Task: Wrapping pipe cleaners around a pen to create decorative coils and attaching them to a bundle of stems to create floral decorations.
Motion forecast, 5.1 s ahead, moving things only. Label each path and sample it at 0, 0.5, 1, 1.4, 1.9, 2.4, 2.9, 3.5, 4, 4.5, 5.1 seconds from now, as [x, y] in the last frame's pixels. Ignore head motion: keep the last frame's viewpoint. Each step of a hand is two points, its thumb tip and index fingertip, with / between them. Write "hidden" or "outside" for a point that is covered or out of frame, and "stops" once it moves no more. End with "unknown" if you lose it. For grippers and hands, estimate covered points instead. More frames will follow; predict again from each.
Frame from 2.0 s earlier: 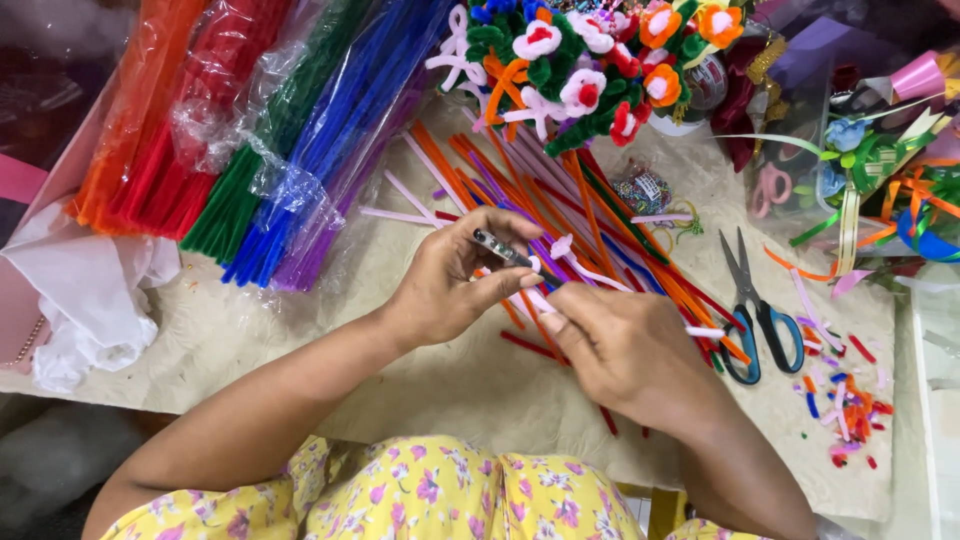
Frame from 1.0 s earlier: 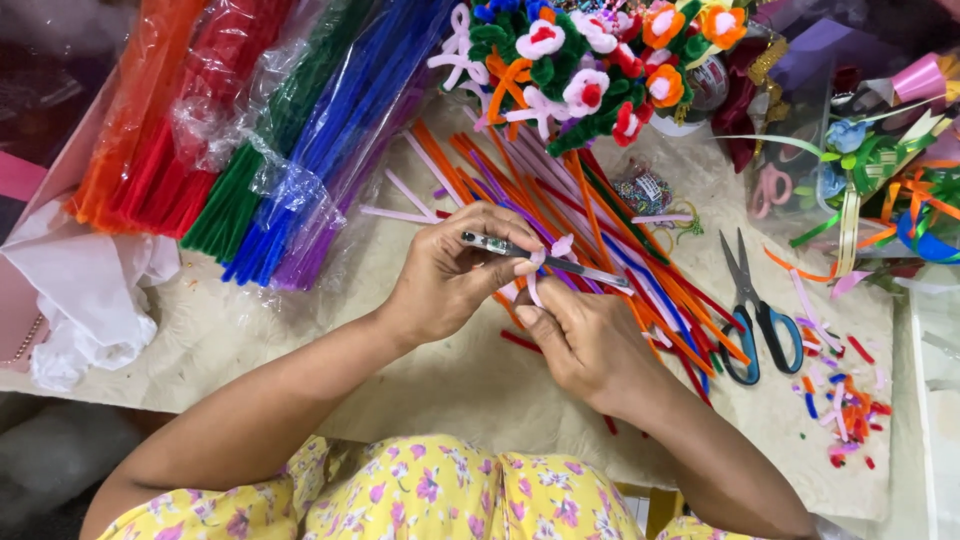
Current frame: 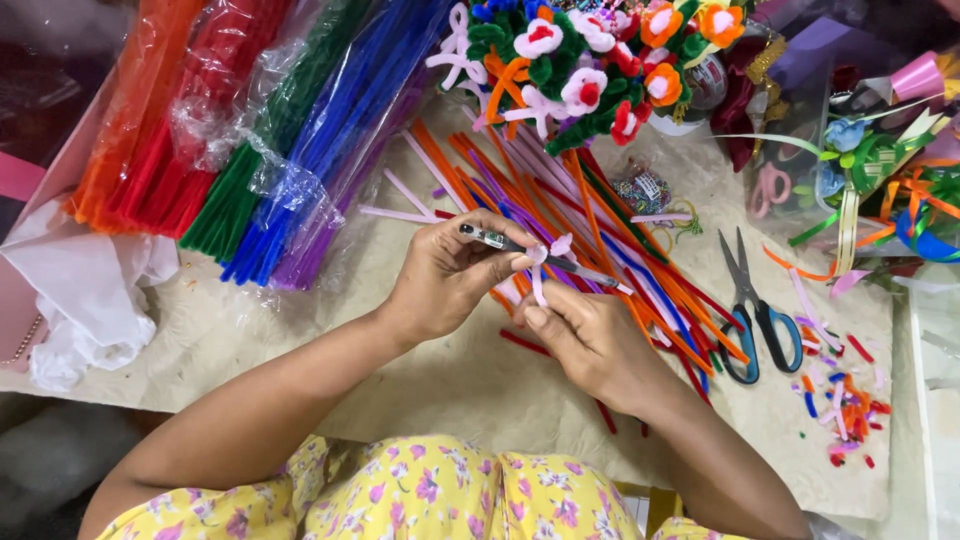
clear and black pen: [545, 258] [557, 288] [549, 258] [551, 259] [545, 266] [546, 259] [544, 255] [546, 276] [542, 317] [536, 312] [563, 258]
light pink pipe cleaner: [537, 270] [545, 276] [544, 257] [546, 260] [543, 267] [540, 256] [542, 253] [547, 273] [557, 292] [547, 289] [557, 262]
left hand: [532, 262]/[534, 237] [533, 274]/[535, 249] [536, 264]/[529, 232] [541, 270]/[535, 237] [530, 266]/[529, 246] [525, 261]/[522, 235] [535, 264]/[526, 242] [545, 296]/[548, 263] [551, 309]/[564, 289] [555, 265]/[568, 236] [550, 275]/[542, 291]
right hand: [526, 302]/[530, 331] [556, 270]/[548, 298] [551, 278]/[519, 293] [549, 280]/[521, 294] [585, 291]/[576, 311] [545, 275]/[534, 281] [539, 268]/[525, 287] [548, 297]/[538, 300] [560, 300]/[537, 302] [563, 295]/[561, 300] [571, 277]/[565, 292]

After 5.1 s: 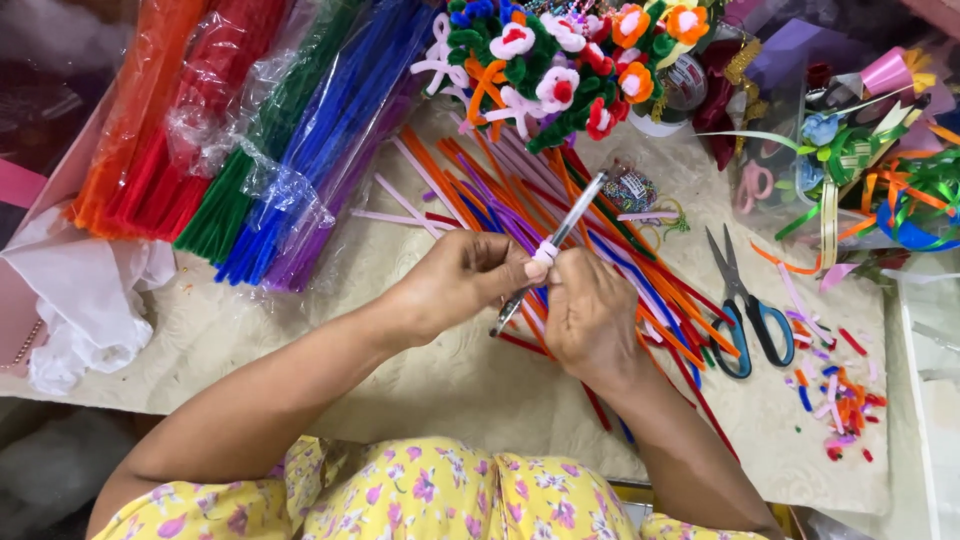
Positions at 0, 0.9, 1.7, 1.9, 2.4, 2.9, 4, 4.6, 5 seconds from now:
clear and black pen: [549, 252] [555, 238] [466, 231] [442, 229] stops
light pink pipe cleaner: [545, 258] [556, 237] [591, 229] [583, 245] [610, 205] [627, 193] [623, 179] [627, 177] [635, 179]
left hand: [537, 270]/[531, 286] [525, 265]/[533, 241] [528, 252]/[551, 209] [566, 271]/[612, 216] [610, 227]/[635, 203] [639, 199]/[637, 203] [621, 180]/[636, 176] [624, 186]/[653, 169] [629, 180]/[644, 165]
right hand: [558, 272]/[553, 287] [567, 243]/[550, 256] [604, 245]/[586, 237] [593, 256]/[577, 249] [616, 214]/[588, 217] [624, 207]/[604, 228] [736, 185]/[737, 143] [658, 178]/[656, 194] [658, 175]/[658, 182]

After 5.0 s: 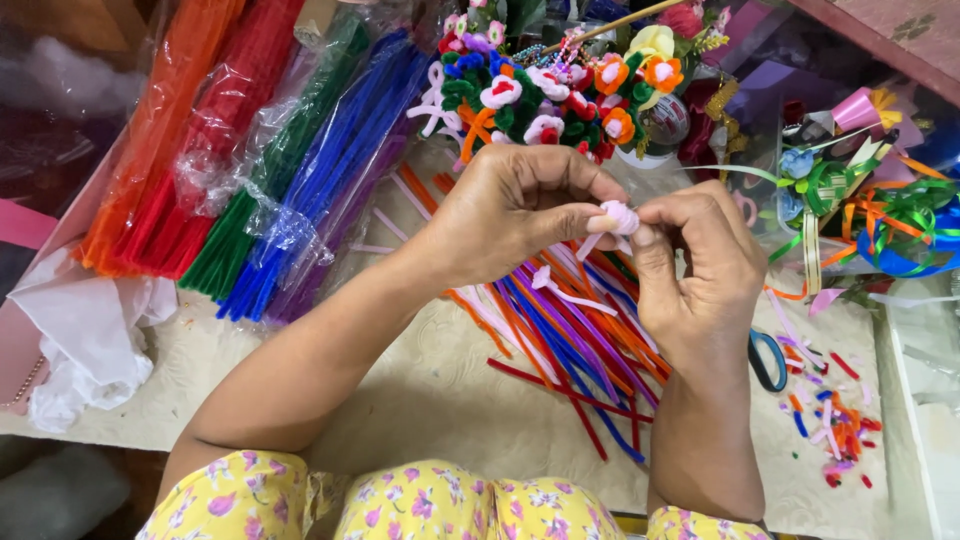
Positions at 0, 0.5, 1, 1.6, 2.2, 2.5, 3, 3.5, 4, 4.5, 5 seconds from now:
light pink pipe cleaner: [618, 219] [637, 228] [652, 253] [630, 200] [633, 191] [634, 204] [630, 210] [629, 209] [626, 203] [630, 208] [615, 190]
left hand: [612, 221]/[626, 206] [625, 228]/[644, 208] [640, 252]/[658, 236] [614, 205]/[626, 189] [617, 202]/[636, 159] [622, 215]/[634, 182] [621, 219]/[636, 188] [622, 219]/[637, 190] [618, 214]/[630, 186] [630, 223]/[638, 194] [613, 221]/[618, 198]
right hand: [640, 214]/[641, 221] [679, 220]/[681, 190] [726, 243]/[740, 180] [667, 201]/[650, 212] [675, 201]/[663, 216] [673, 209]/[659, 220] [658, 211]/[646, 205] [641, 210]/[623, 220] [640, 209]/[634, 221] [631, 205]/[634, 220] [613, 227]/[618, 234]

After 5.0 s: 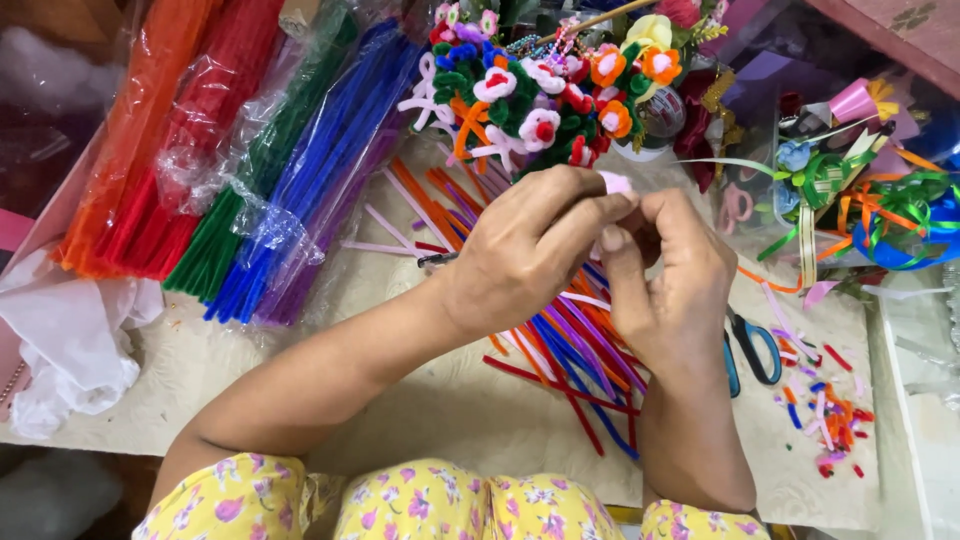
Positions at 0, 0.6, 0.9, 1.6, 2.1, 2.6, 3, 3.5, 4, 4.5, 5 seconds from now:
light pink pipe cleaner: [615, 186] [620, 204] [613, 208] [628, 197] [617, 226] [599, 203] [607, 188] [598, 194] [583, 209] [618, 261] [624, 203]
left hand: [613, 218]/[618, 194] [625, 214]/[641, 174] [596, 209]/[635, 186] [589, 184]/[615, 179] [586, 211]/[623, 215] [583, 215]/[632, 203] [614, 200]/[609, 161] [607, 210]/[602, 182] [581, 201]/[586, 201] [606, 240]/[610, 257] [620, 217]/[628, 196]
right hand: [612, 223]/[617, 231] [635, 217]/[632, 222] [629, 217]/[637, 233] [708, 242]/[705, 236] [655, 243]/[635, 187] [617, 220]/[613, 229] [626, 212]/[615, 213] [621, 208]/[619, 221] [596, 212]/[601, 233] [630, 271]/[621, 271] [615, 219]/[620, 241]

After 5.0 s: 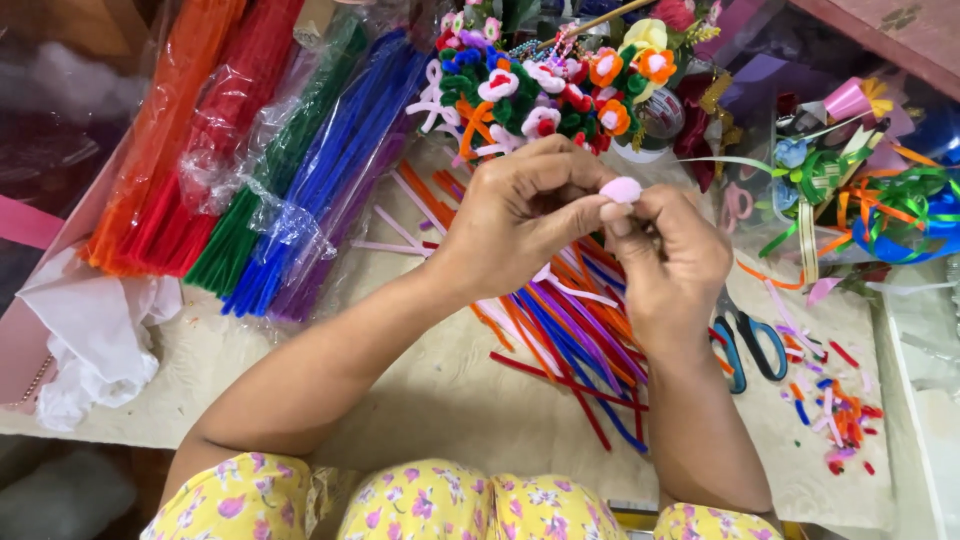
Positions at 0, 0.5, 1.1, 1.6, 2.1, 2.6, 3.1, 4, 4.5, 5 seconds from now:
light pink pipe cleaner: [619, 192] [551, 258] [537, 275] [528, 271] [524, 264] [516, 252] [525, 261] [525, 278] [532, 281] [547, 283]
left hand: [615, 203]/[622, 184] [551, 261]/[567, 259] [532, 278]/[534, 257] [529, 270]/[531, 258] [519, 265]/[524, 253] [508, 253]/[515, 238] [521, 266]/[523, 254] [531, 278]/[532, 249] [525, 276]/[524, 276] [511, 269]/[534, 262]
right hand: [611, 208]/[617, 230] [592, 258]/[570, 245] [554, 269]/[549, 273] [543, 266]/[538, 273] [536, 259]/[534, 270] [537, 251]/[527, 261] [538, 259]/[532, 257] [543, 268]/[541, 279] [543, 266]/[546, 287] [560, 269]/[560, 284]

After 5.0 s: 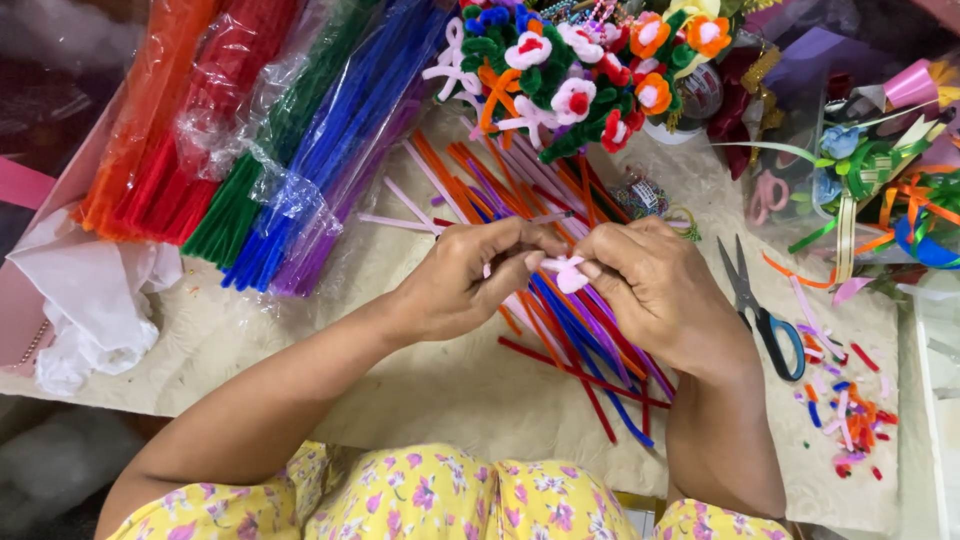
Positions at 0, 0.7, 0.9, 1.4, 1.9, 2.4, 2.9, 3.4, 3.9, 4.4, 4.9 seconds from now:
light pink pipe cleaner: [569, 274] [561, 268] [561, 276] [553, 245] [561, 255] [555, 255] [561, 255] [546, 250] [552, 256] [544, 256] [555, 257]
left hand: [532, 258]/[556, 251] [549, 274]/[557, 265] [550, 286]/[568, 279] [550, 249]/[552, 231] [551, 263]/[549, 247] [548, 250]/[557, 224] [561, 261]/[563, 246] [537, 243]/[542, 239] [547, 257]/[540, 251] [541, 248]/[549, 239] [550, 264]/[548, 258]
right hand: [585, 261]/[583, 275] [577, 266]/[570, 266] [574, 271]/[574, 278] [589, 254]/[569, 263] [581, 263]/[562, 272] [572, 261]/[564, 261] [581, 255]/[568, 268] [568, 254]/[558, 264] stops

